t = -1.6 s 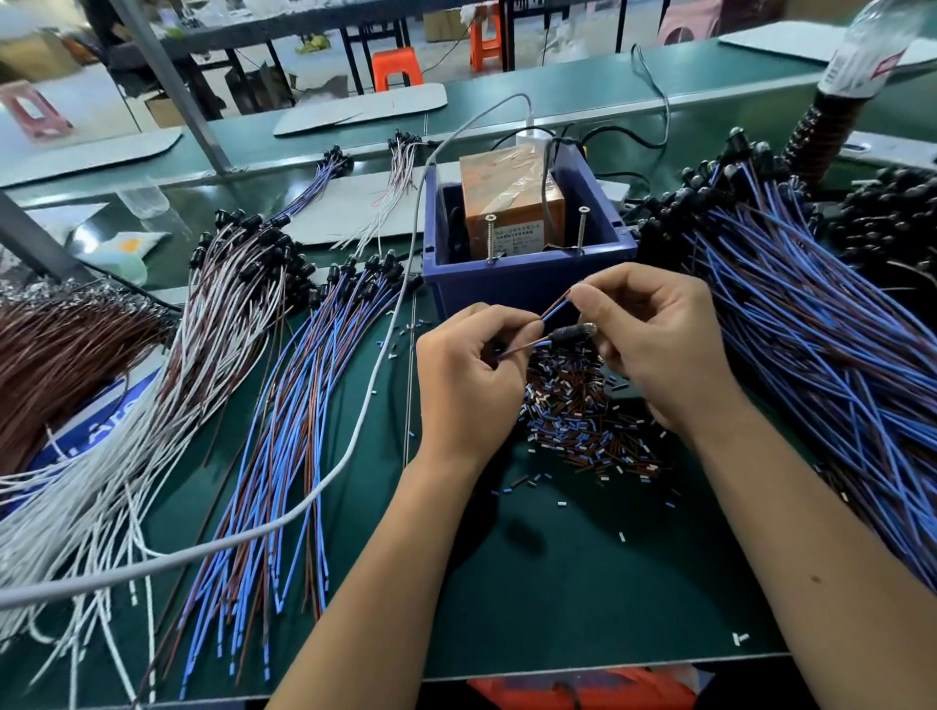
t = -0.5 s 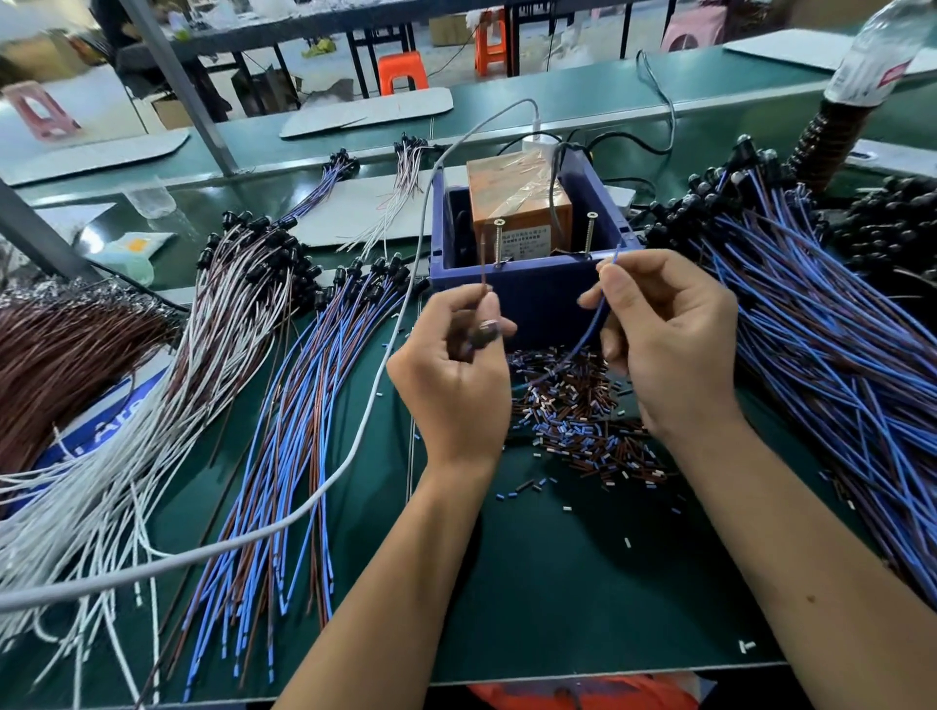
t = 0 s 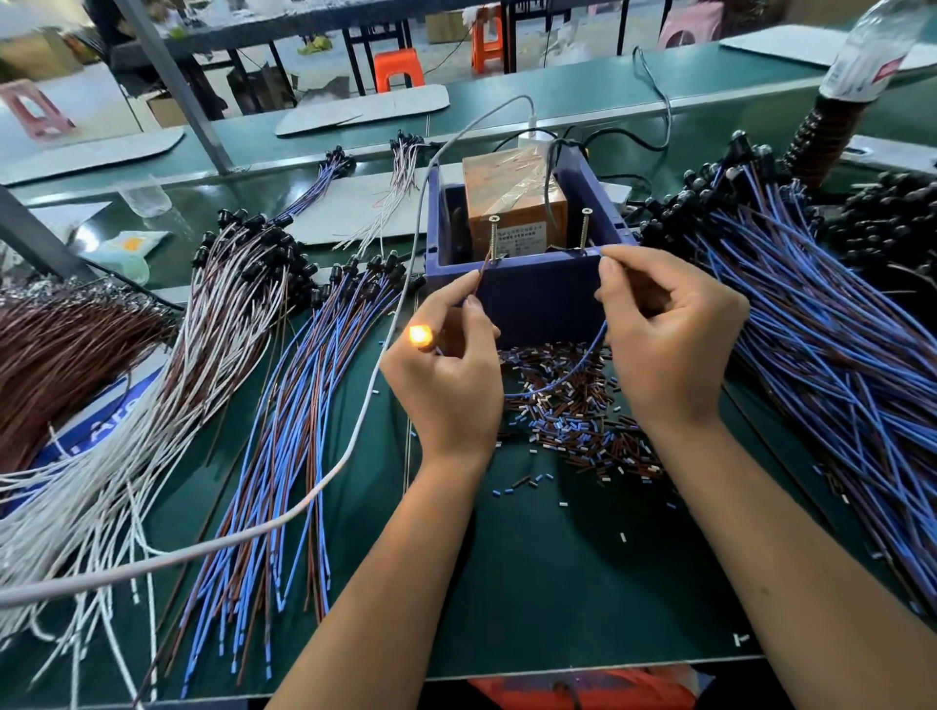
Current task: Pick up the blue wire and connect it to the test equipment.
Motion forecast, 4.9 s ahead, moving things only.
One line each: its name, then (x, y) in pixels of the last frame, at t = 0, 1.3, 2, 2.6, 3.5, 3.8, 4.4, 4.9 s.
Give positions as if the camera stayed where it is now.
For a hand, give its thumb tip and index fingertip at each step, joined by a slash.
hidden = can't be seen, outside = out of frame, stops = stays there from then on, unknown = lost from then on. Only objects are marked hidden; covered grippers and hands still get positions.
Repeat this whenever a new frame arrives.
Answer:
blue and brown wire with black lamp: (545, 389) (912, 193) (901, 161) (814, 286) hidden hidden hidden hidden
blue and brown wire with black lamp: hidden hidden hidden hidden hidden hidden (364, 365) (455, 317)
left hand: (464, 303)/(472, 275) (905, 168)/outside (794, 87)/(848, 108) (777, 211)/(756, 302) (367, 316)/(369, 309) (364, 310)/(364, 315) (343, 201)/(334, 200) (352, 207)/(386, 226)
right hand: (623, 253)/(606, 247) outside outside (857, 303)/(900, 309) (379, 377)/(379, 370) (379, 379)/(384, 377) (372, 314)/(353, 348) (534, 309)/(540, 322)

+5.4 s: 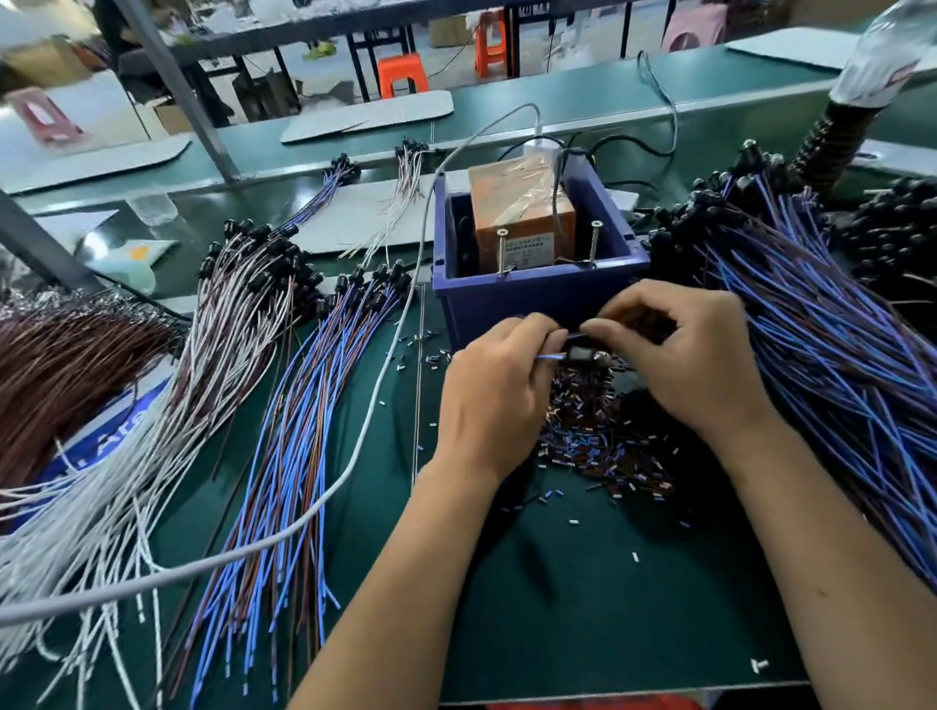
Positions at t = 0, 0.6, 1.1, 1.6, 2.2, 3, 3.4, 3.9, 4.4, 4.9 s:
blue and brown wire with black lamp: (553, 356) (554, 348) (555, 340) (543, 330) (552, 380) (558, 393) (555, 392) (552, 393) (680, 397) (821, 214)
left hand: (552, 329)/(549, 339) (539, 346)/(556, 340) (558, 342)/(573, 367) (555, 335)/(569, 346) (458, 316)/(449, 275) (485, 324)/(489, 280) (474, 331)/(490, 301) (469, 334)/(486, 309) (625, 262)/(646, 254) (844, 171)/(898, 160)
right hand: (586, 324)/(599, 327) (594, 305)/(599, 327) (619, 286)/(622, 323) (569, 314)/(564, 320) (619, 277)/(621, 275) (617, 273)/(604, 282) (617, 271)/(604, 278) (619, 270)/(607, 277) (745, 297)/(733, 292) (783, 279)/(803, 230)

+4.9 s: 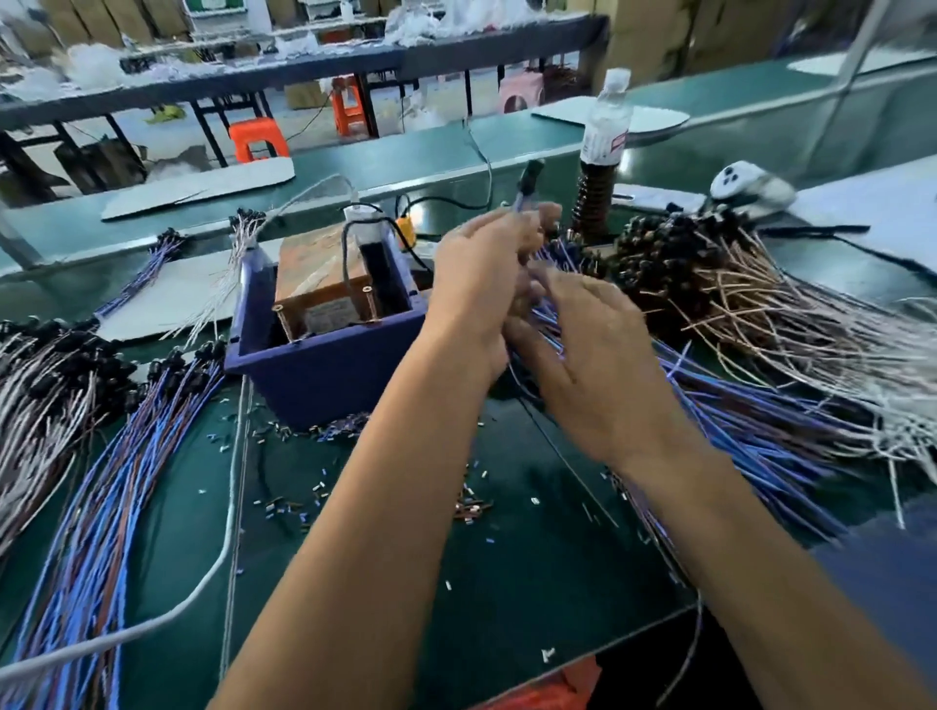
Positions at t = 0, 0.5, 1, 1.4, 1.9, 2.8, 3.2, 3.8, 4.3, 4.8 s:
blue and brown wire with black lamp: (527, 263) (574, 236) (584, 327) hidden hidden hidden hidden hidden hidden hidden
blue and brown wire with black lamp: hidden hidden hidden hidden hidden (190, 484) (134, 470) (324, 386) (349, 385) (362, 393)
left hand: (534, 230)/(563, 220) (500, 183)/(528, 184) (555, 245)/(516, 276) (445, 323)/(430, 368) (156, 430)/(146, 436) (167, 366)/(166, 379) outside/(50, 256) (261, 317)/(275, 314) (352, 386)/(333, 422) (364, 400)/(366, 425)
right hand: (508, 318)/(524, 275) (639, 268)/(645, 290) (619, 370)/(640, 377) (452, 380)/(464, 378) (184, 510)/(190, 480) (157, 502)/(193, 482) (128, 426)/(108, 501) (342, 367)/(370, 396) (378, 371)/(385, 384) (416, 334)/(418, 363)

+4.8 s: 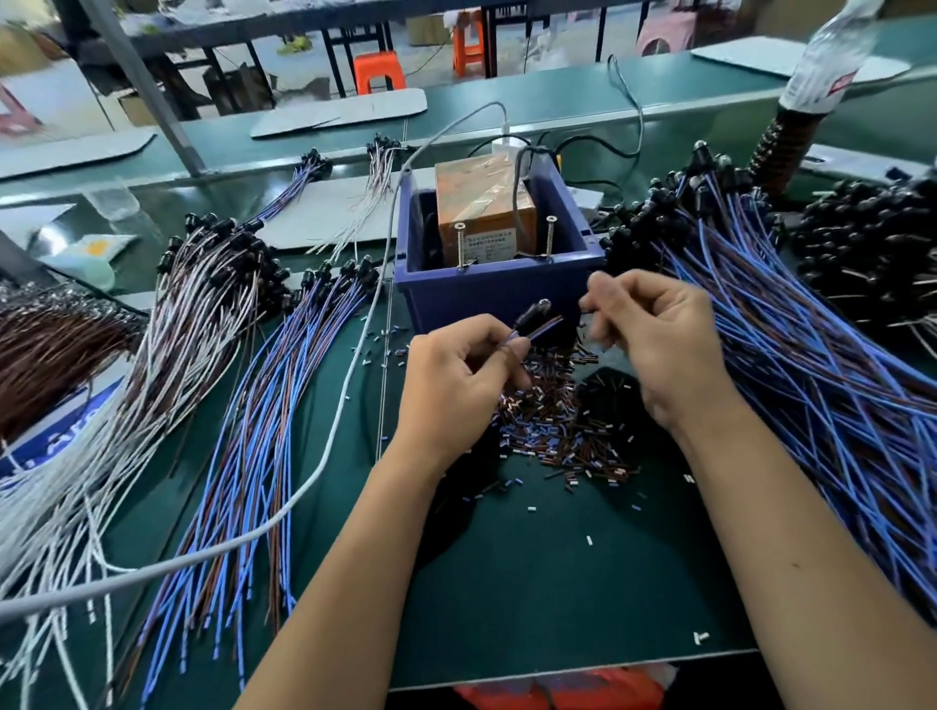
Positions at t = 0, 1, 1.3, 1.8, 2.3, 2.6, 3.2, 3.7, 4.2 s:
blue and brown wire with black lamp: (520, 331) (513, 391) (515, 394) (511, 397) (595, 408) (822, 212) (833, 220) (787, 286) hidden
left hand: (519, 339)/(520, 363) (435, 291)/(432, 288) (439, 291)/(444, 287) (428, 290)/(441, 284) (547, 233)/(568, 237) (782, 197)/(810, 215) (761, 136)/(745, 151) (757, 179)/(729, 186) (533, 316)/(523, 321)
right hand: (589, 277)/(585, 308) (589, 268)/(586, 269) (594, 268)/(580, 255) (586, 273)/(567, 261) (664, 269)/(648, 250) outside (935, 266)/(928, 278) (827, 317)/(840, 317) (533, 355)/(541, 359)

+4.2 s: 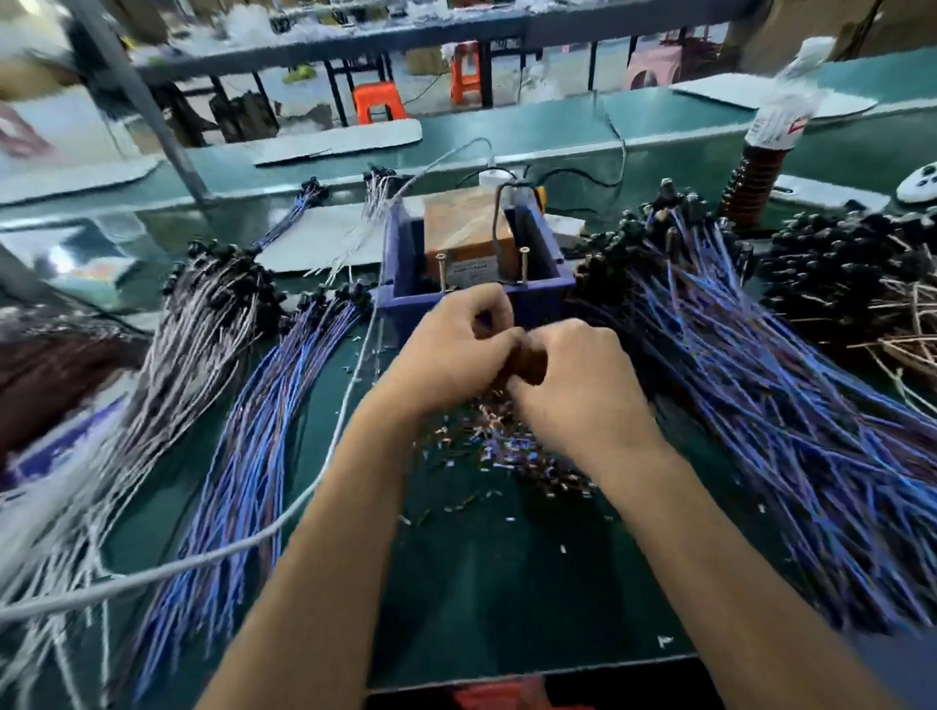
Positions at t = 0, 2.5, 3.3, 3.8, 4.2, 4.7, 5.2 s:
blue and brown wire with black lamp: hidden (492, 337) (493, 360) (500, 363) (476, 350) (486, 347) (500, 401)
left hand: (514, 337)/(503, 342) (440, 242)/(446, 261) (486, 358)/(492, 351) (489, 356)/(498, 361) (466, 346)/(479, 356) (500, 343)/(501, 363) (421, 317)/(425, 312)
right hand: (513, 374)/(521, 378) (517, 336)/(515, 349) (543, 321)/(543, 331) (548, 318)/(548, 344) (590, 293)/(581, 321) (517, 332)/(510, 328) (555, 305)/(549, 306)

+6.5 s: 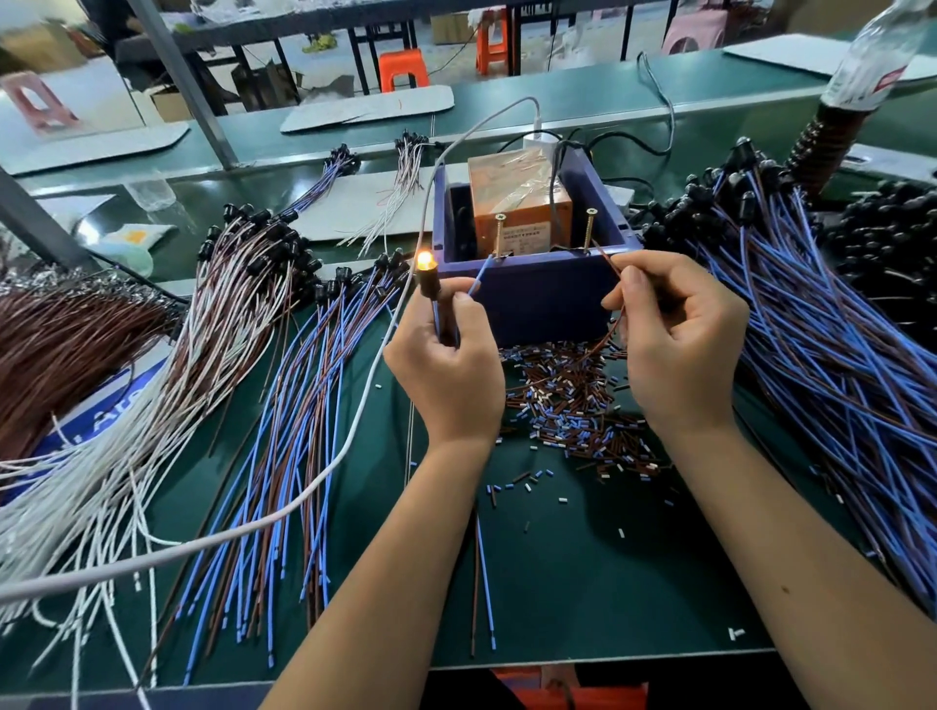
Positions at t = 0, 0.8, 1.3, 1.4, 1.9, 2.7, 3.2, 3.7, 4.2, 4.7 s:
blue and brown wire with black lamp: (553, 386) (894, 224) outside (917, 189) (823, 307) hidden hidden hidden hidden hidden
blue and brown wire with black lamp: (461, 439) (461, 439) (461, 439) (461, 439) (461, 439) (461, 439) (448, 446) (434, 431) (405, 351) (538, 294)
left hand: (455, 299)/(479, 290) (846, 199)/(889, 217) (890, 11)/(892, 30) (850, 99)/(847, 118) (790, 196)/(756, 203) (379, 342)/(375, 360) (338, 333)/(343, 326) (366, 256)/(371, 299) (274, 215)/(321, 245) (462, 268)/(457, 305)
right hand: (637, 268)/(616, 267) outside outside outside (844, 352)/(892, 365) (409, 369)/(426, 360) (399, 334)/(397, 318) (400, 312)/(411, 314) (437, 340)/(423, 342) (649, 233)/(600, 236)

